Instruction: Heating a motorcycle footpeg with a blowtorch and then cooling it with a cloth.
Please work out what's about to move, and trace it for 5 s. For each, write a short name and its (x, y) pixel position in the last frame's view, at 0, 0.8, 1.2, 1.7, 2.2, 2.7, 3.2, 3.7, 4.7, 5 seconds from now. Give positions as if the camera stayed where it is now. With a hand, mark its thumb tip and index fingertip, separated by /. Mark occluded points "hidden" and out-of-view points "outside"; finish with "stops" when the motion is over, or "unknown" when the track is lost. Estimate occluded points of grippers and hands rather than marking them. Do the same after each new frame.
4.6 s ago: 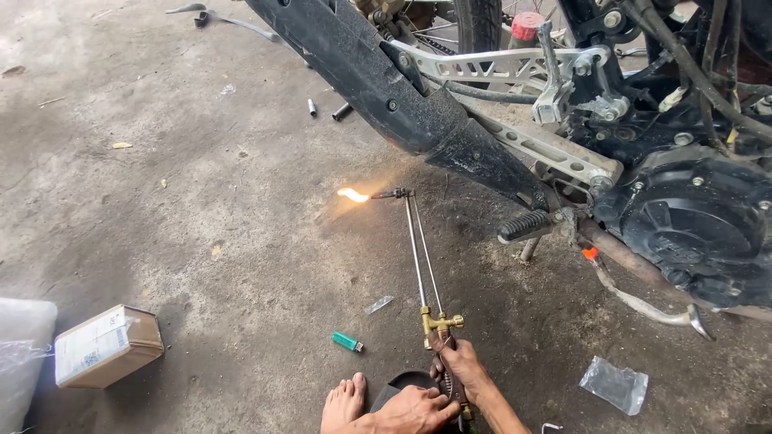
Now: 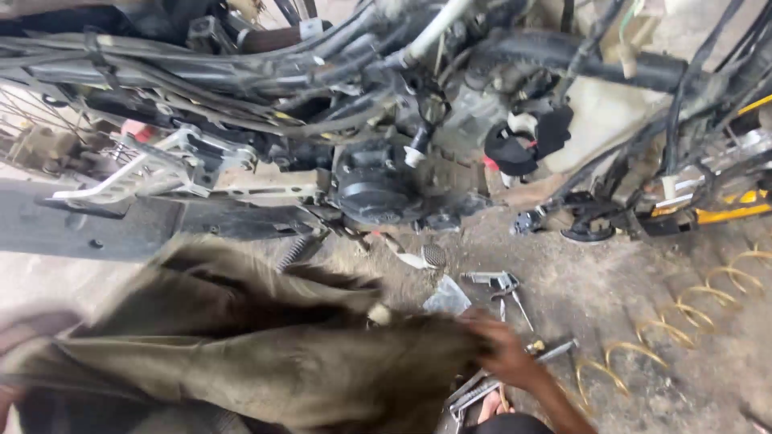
olive green cloth: (259, 350) (428, 293) (437, 313) (417, 320) (415, 314) (417, 317) (411, 302) (420, 307) (445, 287) (448, 289)
left hand: (57, 379)/(91, 360) (369, 294)/(380, 286) (402, 267)/(424, 277) (404, 254)/(425, 279) (401, 256)/(427, 277) (406, 258)/(431, 276) (386, 270)/(413, 278) (369, 258)/(409, 277) (437, 265)/(459, 273) (442, 265)/(466, 274)
right hand: (471, 356)/(457, 327) (474, 241)/(460, 247) (401, 258)/(425, 253) (373, 258)/(418, 253) (392, 262)/(429, 270) (385, 271)/(427, 270) (386, 251)/(432, 255) (421, 256)/(454, 262) (382, 253)/(418, 263) (392, 256)/(427, 266)

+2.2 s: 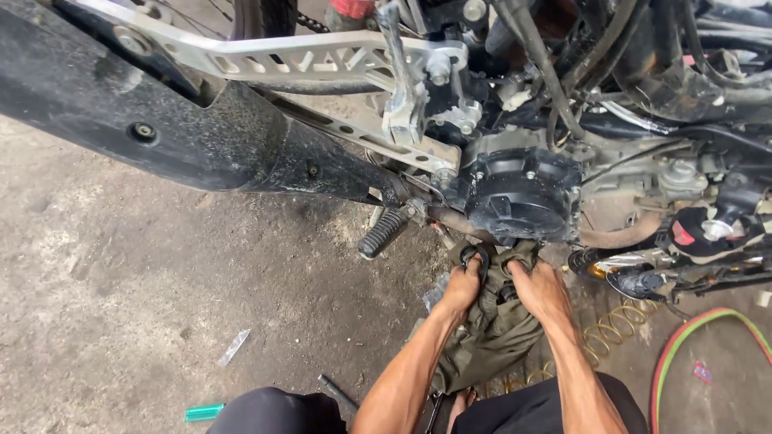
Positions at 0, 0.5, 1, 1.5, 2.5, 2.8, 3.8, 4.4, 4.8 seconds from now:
olive green cloth: (492, 319) (494, 323) (487, 307) (488, 311) (494, 293) (497, 295) (506, 286) (505, 274) (500, 277)
left hand: (483, 258)/(482, 279) (483, 259)/(483, 279) (442, 262)/(463, 276) (455, 252)/(469, 277) (448, 259)/(462, 271) (458, 262)/(473, 274) (450, 243)/(462, 263) (451, 248)/(463, 262) (447, 253)/(464, 266)
right hand: (507, 270)/(520, 282) (503, 278)/(524, 284) (518, 261)/(532, 271) (508, 265)/(516, 274) (504, 260)/(518, 274) (504, 263)/(519, 278) (556, 262)/(538, 255) (535, 233)/(518, 247) (521, 244)/(528, 251)

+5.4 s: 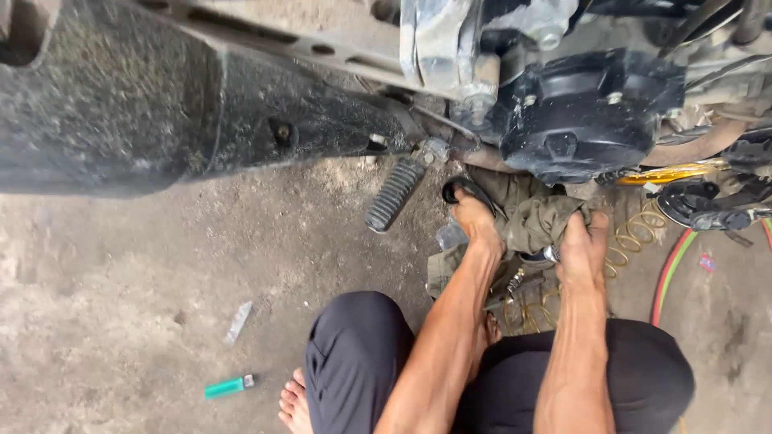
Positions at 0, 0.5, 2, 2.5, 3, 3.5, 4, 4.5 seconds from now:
olive green cloth: (528, 227) (519, 220) (506, 222) stops
left hand: (457, 192)/(473, 205) (449, 187)/(465, 201) (455, 185)/(470, 202) (453, 192)/(468, 209) (457, 200)/(481, 207) (456, 201)/(479, 206) (455, 204)/(477, 208) (480, 194)/(466, 191)
right hand: (563, 210)/(566, 216) (550, 185)/(535, 205) (529, 212)/(515, 225) (530, 228)/(530, 233) (533, 231)/(528, 226) (539, 228)/(530, 222) (538, 237)/(525, 221) (549, 240)/(525, 216)

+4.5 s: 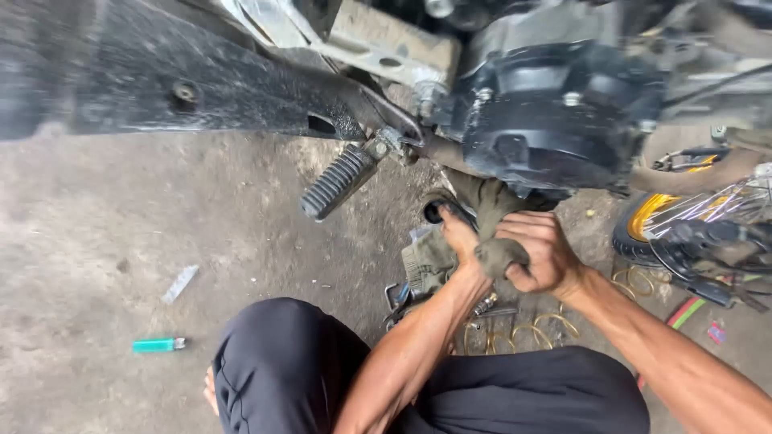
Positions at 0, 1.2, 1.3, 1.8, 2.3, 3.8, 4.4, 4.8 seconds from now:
olive green cloth: (489, 235) (497, 307) (503, 311) (524, 285) (521, 284) (520, 282) (517, 286) (527, 280)
left hand: (474, 207)/(462, 201) (466, 305)/(456, 282) (479, 301)/(465, 270) (475, 259)/(482, 248) (479, 243)/(489, 248) (493, 238)/(503, 250) (481, 232)/(488, 236) (483, 235)/(490, 249)
right hand: (510, 269)/(496, 239) (521, 311)/(539, 278) (527, 304)/(534, 277) (555, 276)/(534, 283) (557, 282)/(535, 276) (547, 272)/(536, 269) (550, 273)/(533, 281) (554, 272)/(546, 280)

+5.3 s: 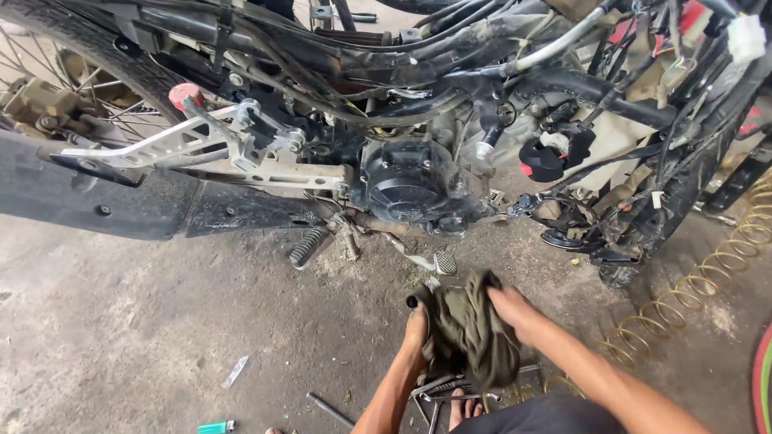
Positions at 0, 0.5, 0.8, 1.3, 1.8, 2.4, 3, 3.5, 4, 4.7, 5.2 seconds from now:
olive green cloth: (467, 332) (436, 368) (452, 351) (430, 349) (423, 353) (448, 309) (457, 298) (462, 304) (446, 346) (476, 324) (476, 324)
left hand: (439, 309)/(445, 310) (407, 338)/(403, 331) (463, 346)/(443, 313) (424, 327)/(413, 322) (420, 319)/(406, 307) (392, 283)/(411, 292) (410, 273)/(418, 273) (407, 276)/(418, 278) (440, 352)/(446, 327) (240, 349)/(238, 335) (87, 330)/(77, 302)
right hand: (479, 293)/(476, 305) (480, 382)/(466, 384) (465, 341)/(456, 336) (474, 346)/(463, 325) (445, 336)/(446, 338) (479, 256)/(478, 251) (441, 246)/(451, 244) (471, 255)/(476, 254) (463, 330)/(443, 332) unknown

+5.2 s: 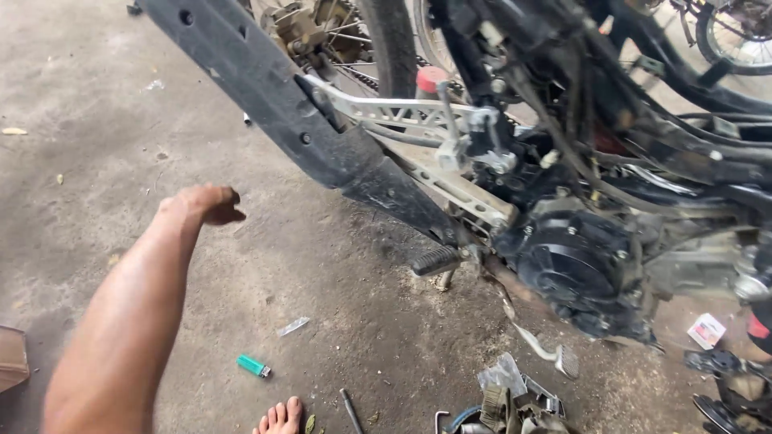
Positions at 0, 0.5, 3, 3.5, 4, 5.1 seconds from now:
left hand: (229, 230)/(230, 202) (215, 129)/(230, 148) (249, 142)/(258, 159) (246, 117)/(273, 125) (270, 119)/(282, 120) (450, 280)/(438, 266)

